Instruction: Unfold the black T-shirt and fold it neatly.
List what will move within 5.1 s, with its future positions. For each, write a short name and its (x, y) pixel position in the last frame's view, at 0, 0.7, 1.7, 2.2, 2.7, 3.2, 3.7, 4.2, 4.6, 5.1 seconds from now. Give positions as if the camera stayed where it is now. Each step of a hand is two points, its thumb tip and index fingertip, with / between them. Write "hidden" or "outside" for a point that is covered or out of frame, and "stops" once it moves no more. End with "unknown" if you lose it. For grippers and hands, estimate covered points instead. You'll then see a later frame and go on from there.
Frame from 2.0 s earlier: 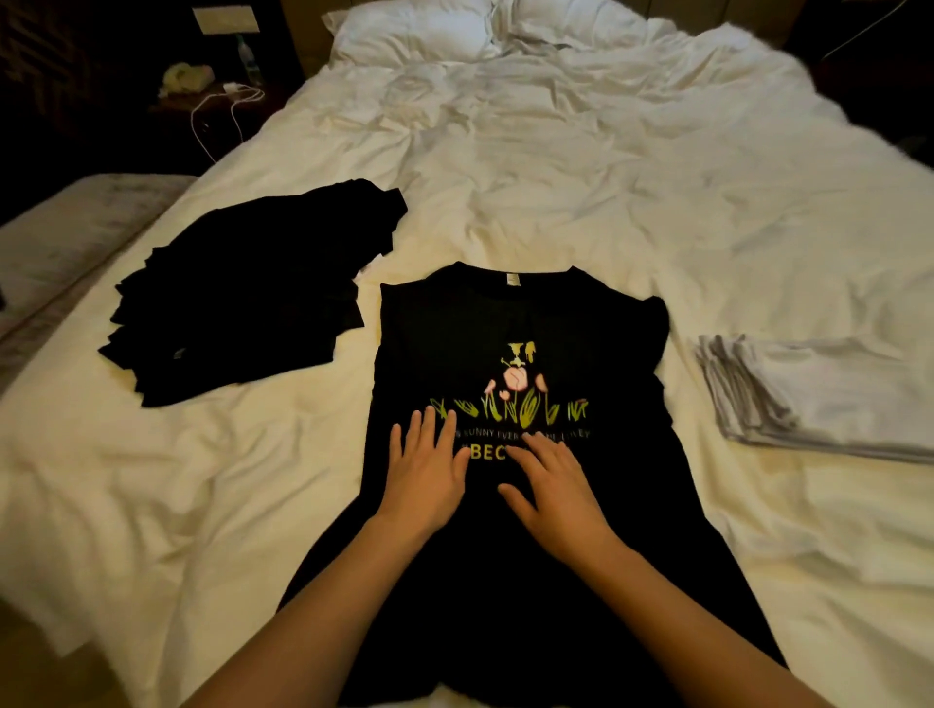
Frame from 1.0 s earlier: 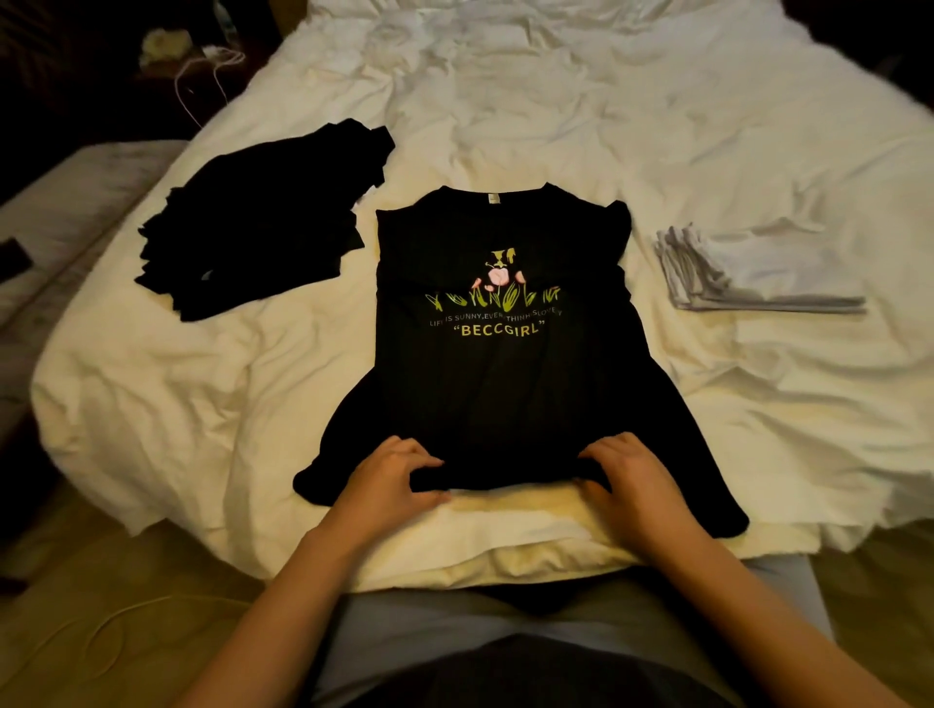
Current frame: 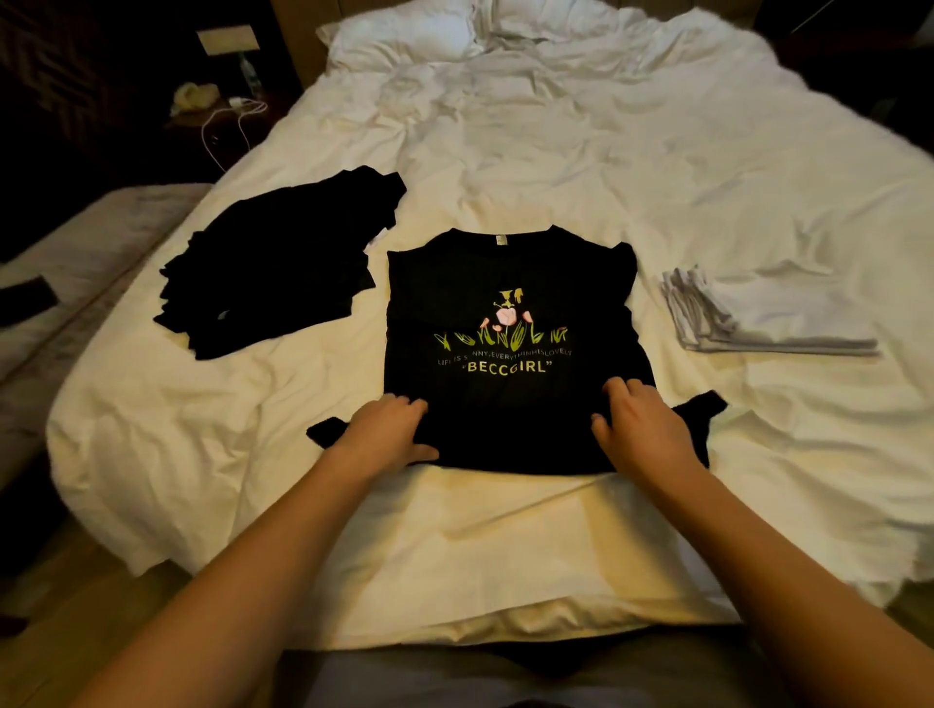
black T-shirt with tulip print: (511, 358) (511, 358) (515, 355) (515, 331) (515, 325) (516, 318) (513, 296) (510, 287) (510, 290) (497, 325)
left hand: (442, 447)/(425, 409) (407, 397)/(409, 397) (428, 332)/(417, 342) (425, 280)/(421, 278) (428, 241)/(425, 242) (440, 246)/(431, 234) (430, 302)/(428, 296) (396, 351)/(394, 349) (379, 349)/(385, 358) (344, 386)/(354, 393)
right hand: (595, 409)/(608, 395) (593, 416)/(590, 393) (594, 344)/(597, 352) (579, 270)/(584, 276) (571, 236)/(576, 241) (561, 241)/(573, 223) (507, 317)/(517, 300) (499, 365)/(496, 349) (509, 381)/(497, 354) (466, 404)/(475, 403)

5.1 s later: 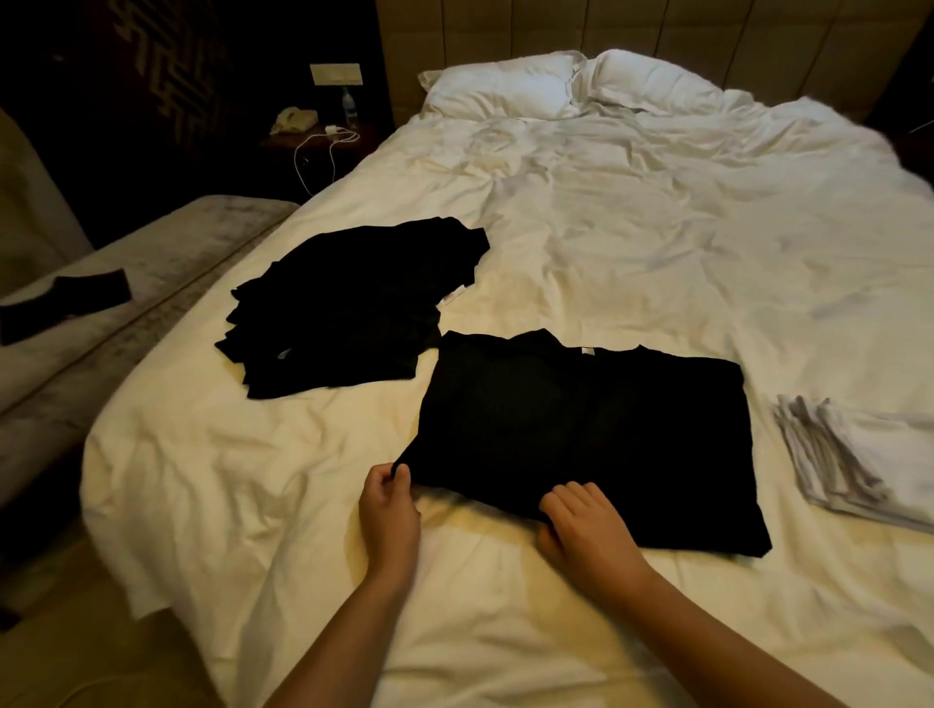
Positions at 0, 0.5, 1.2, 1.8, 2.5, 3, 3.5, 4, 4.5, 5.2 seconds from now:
black T-shirt with tulip print: (587, 435) (579, 435) (542, 439) (540, 442) (541, 444) (539, 442) (539, 441) stops
left hand: (400, 468)/(409, 479) (433, 475)/(398, 475) (397, 476)/(398, 478) (393, 474)/(391, 496) (414, 482)/(394, 492) (385, 473)/(386, 465) (415, 474)/(407, 477) (383, 464)/(384, 487) (364, 461)/(375, 474) (366, 464)/(364, 476)
right hand: (536, 522)/(545, 521) (493, 396)/(503, 397) (447, 346)/(462, 331) (473, 312)/(482, 325) (454, 337)/(467, 342) (459, 319)/(462, 328) (454, 323)/(459, 325) (443, 319)/(449, 323) (453, 315)/(457, 326) (454, 318)/(465, 333)

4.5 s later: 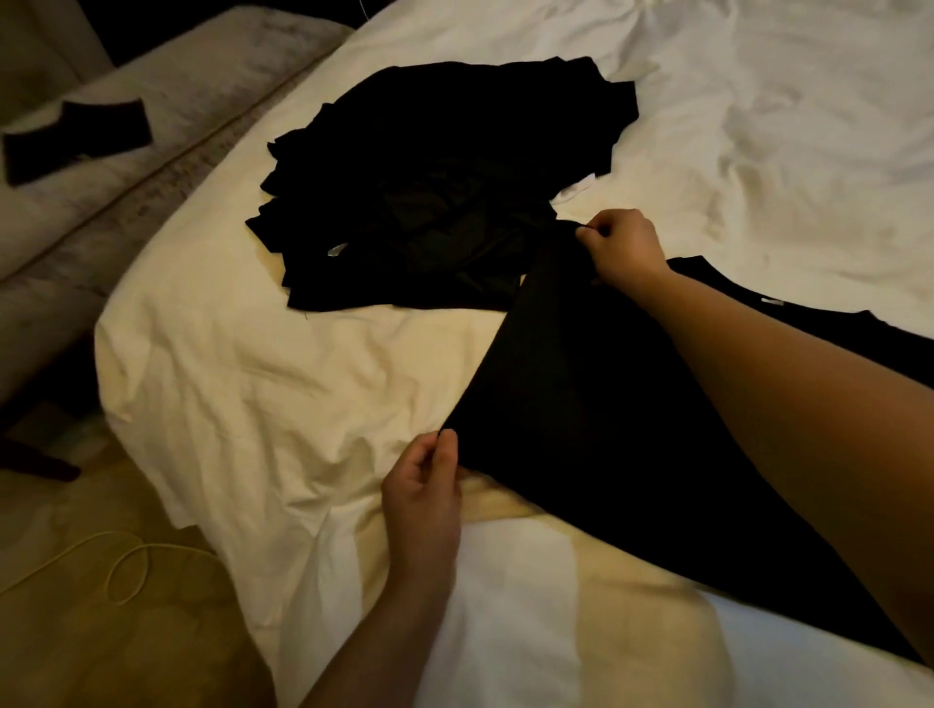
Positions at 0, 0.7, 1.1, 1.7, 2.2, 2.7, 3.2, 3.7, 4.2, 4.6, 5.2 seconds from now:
black T-shirt with tulip print: (689, 438) (686, 436) (702, 437) (760, 447) (760, 447) (802, 456) (824, 470) (765, 450) (770, 447) (770, 442) (881, 484)
left hand: (447, 432)/(461, 455) (447, 434)/(443, 450) (457, 437)/(441, 434) (630, 525)/(604, 453) (845, 579)/(831, 507) outside outside outside outside outside outside
right hand: (585, 223)/(585, 240) (583, 228)/(592, 251) (586, 292)/(603, 271) (756, 530)/(764, 487) outside outside outside outside outside outside outside

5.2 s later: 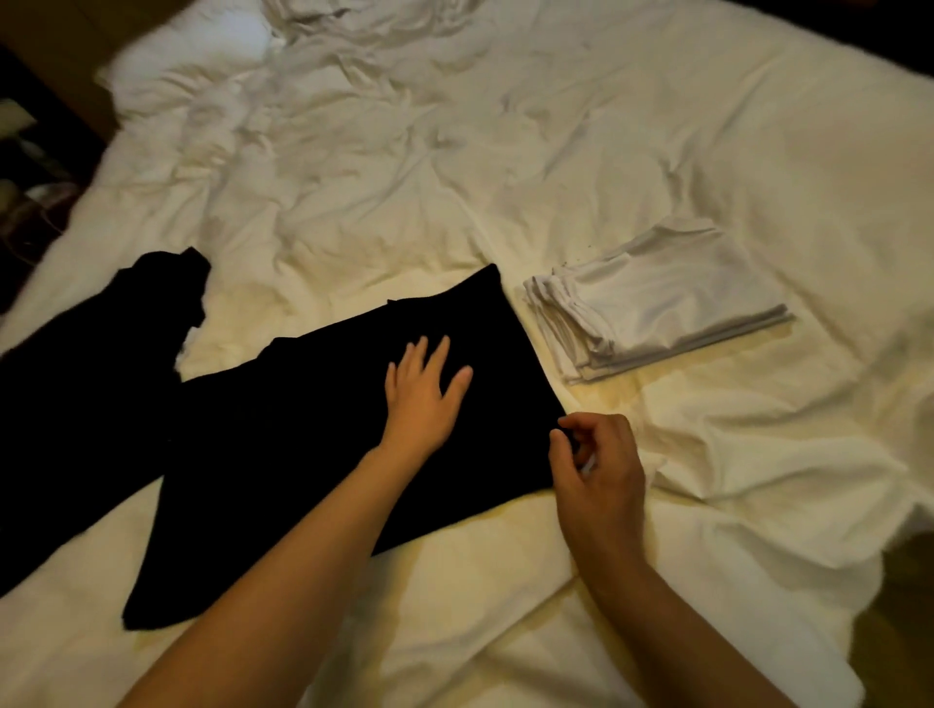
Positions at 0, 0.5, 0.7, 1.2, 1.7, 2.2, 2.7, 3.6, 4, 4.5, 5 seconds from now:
black T-shirt with tulip print: (353, 435) (358, 436) (358, 436) (352, 431) (336, 538) (346, 511) (381, 453) (383, 451) (383, 451) (383, 451) (374, 454)
left hand: (463, 367)/(442, 337) (316, 552)/(305, 520) (287, 602)/(266, 564) (244, 588)/(247, 572) outside/(196, 691) (173, 587)/(176, 601) (241, 441)/(230, 463) (317, 457)/(295, 420) (253, 489)/(225, 459) (303, 482)/(290, 433) (491, 432)/(489, 396)
right hand: (559, 433)/(562, 423) (460, 529)/(449, 494) (459, 529)/(451, 490) (483, 506)/(468, 483) (490, 601)/(498, 579) (457, 481)/(489, 486) (442, 375)/(466, 374) (359, 453)/(383, 393) (425, 424)/(459, 361) (500, 409)/(521, 372) (526, 409)/(556, 404)

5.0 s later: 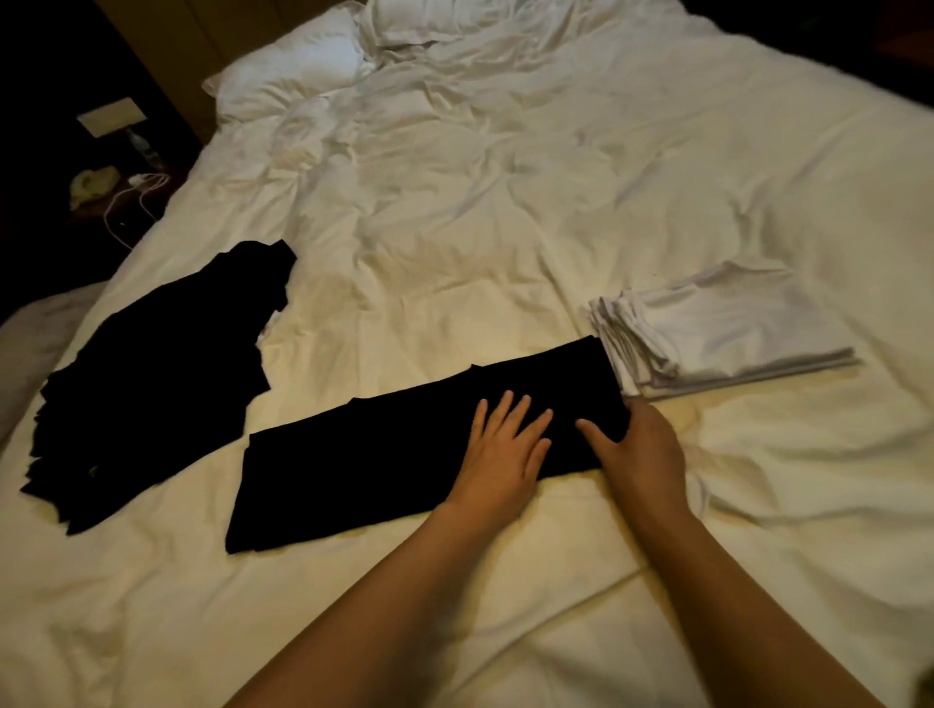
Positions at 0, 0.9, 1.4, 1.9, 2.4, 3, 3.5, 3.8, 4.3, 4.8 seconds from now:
black T-shirt with tulip print: (430, 445) (395, 455) (405, 450) (374, 452) (377, 452) (400, 427) (541, 368) (610, 330) (639, 255) (642, 273)
left hand: (552, 434)/(548, 403) (555, 384)/(547, 400) (420, 416)/(419, 412) (284, 464)/(277, 453) (276, 470)/(260, 481) (299, 455)/(299, 452) (479, 375)/(469, 366) (566, 324)/(554, 321) (594, 246)/(596, 241) (599, 266)/(590, 259)
right hand: (584, 419)/(613, 418) (520, 468)/(526, 441) (481, 483)/(489, 449) (364, 488)/(371, 449) (386, 445)/(410, 428) (424, 412)/(422, 415) (630, 349)/(632, 324) (724, 296)/(727, 272) (736, 196)/(743, 181) (719, 229)/(726, 218)

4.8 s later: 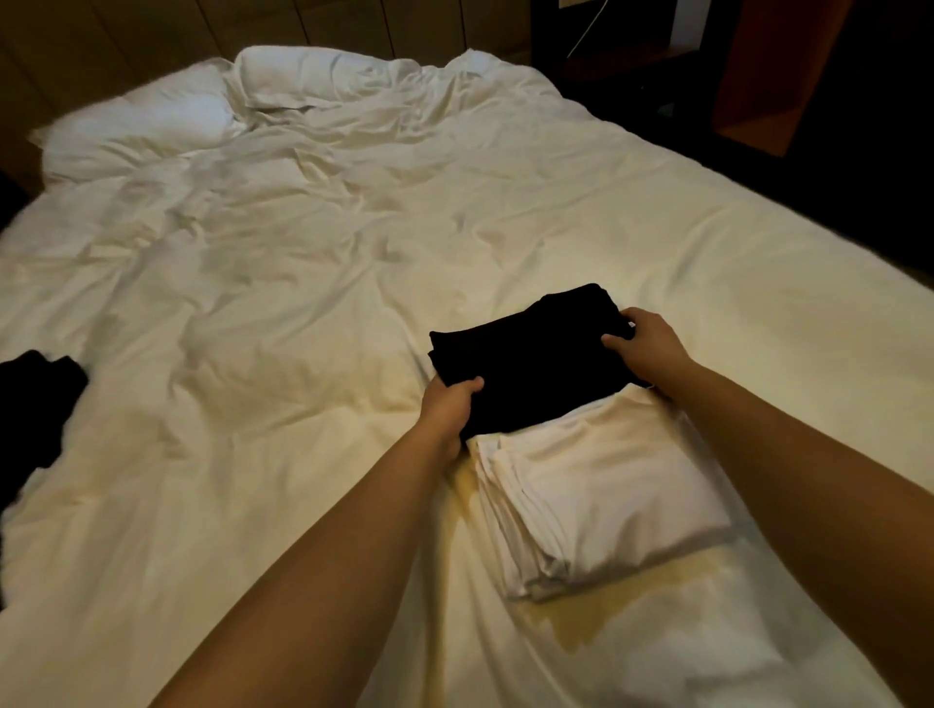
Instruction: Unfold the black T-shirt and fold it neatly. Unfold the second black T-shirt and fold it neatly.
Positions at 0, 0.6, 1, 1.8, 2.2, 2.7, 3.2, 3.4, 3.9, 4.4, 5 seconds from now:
black T-shirt with tulip print: (540, 362) (529, 332) stops
black T-shirt: (29, 416) (29, 416) (29, 416) (29, 416) (29, 416) (29, 416) outside outside outside outside outside
left hand: (481, 385)/(472, 371) (437, 415)/(399, 391) (273, 542)/(241, 495) outside outside outside outside outside outside outside outside
right hand: (606, 339)/(613, 324) (538, 367)/(559, 346) (330, 490)/(363, 445) outside outside outside outside outside outside outside outside

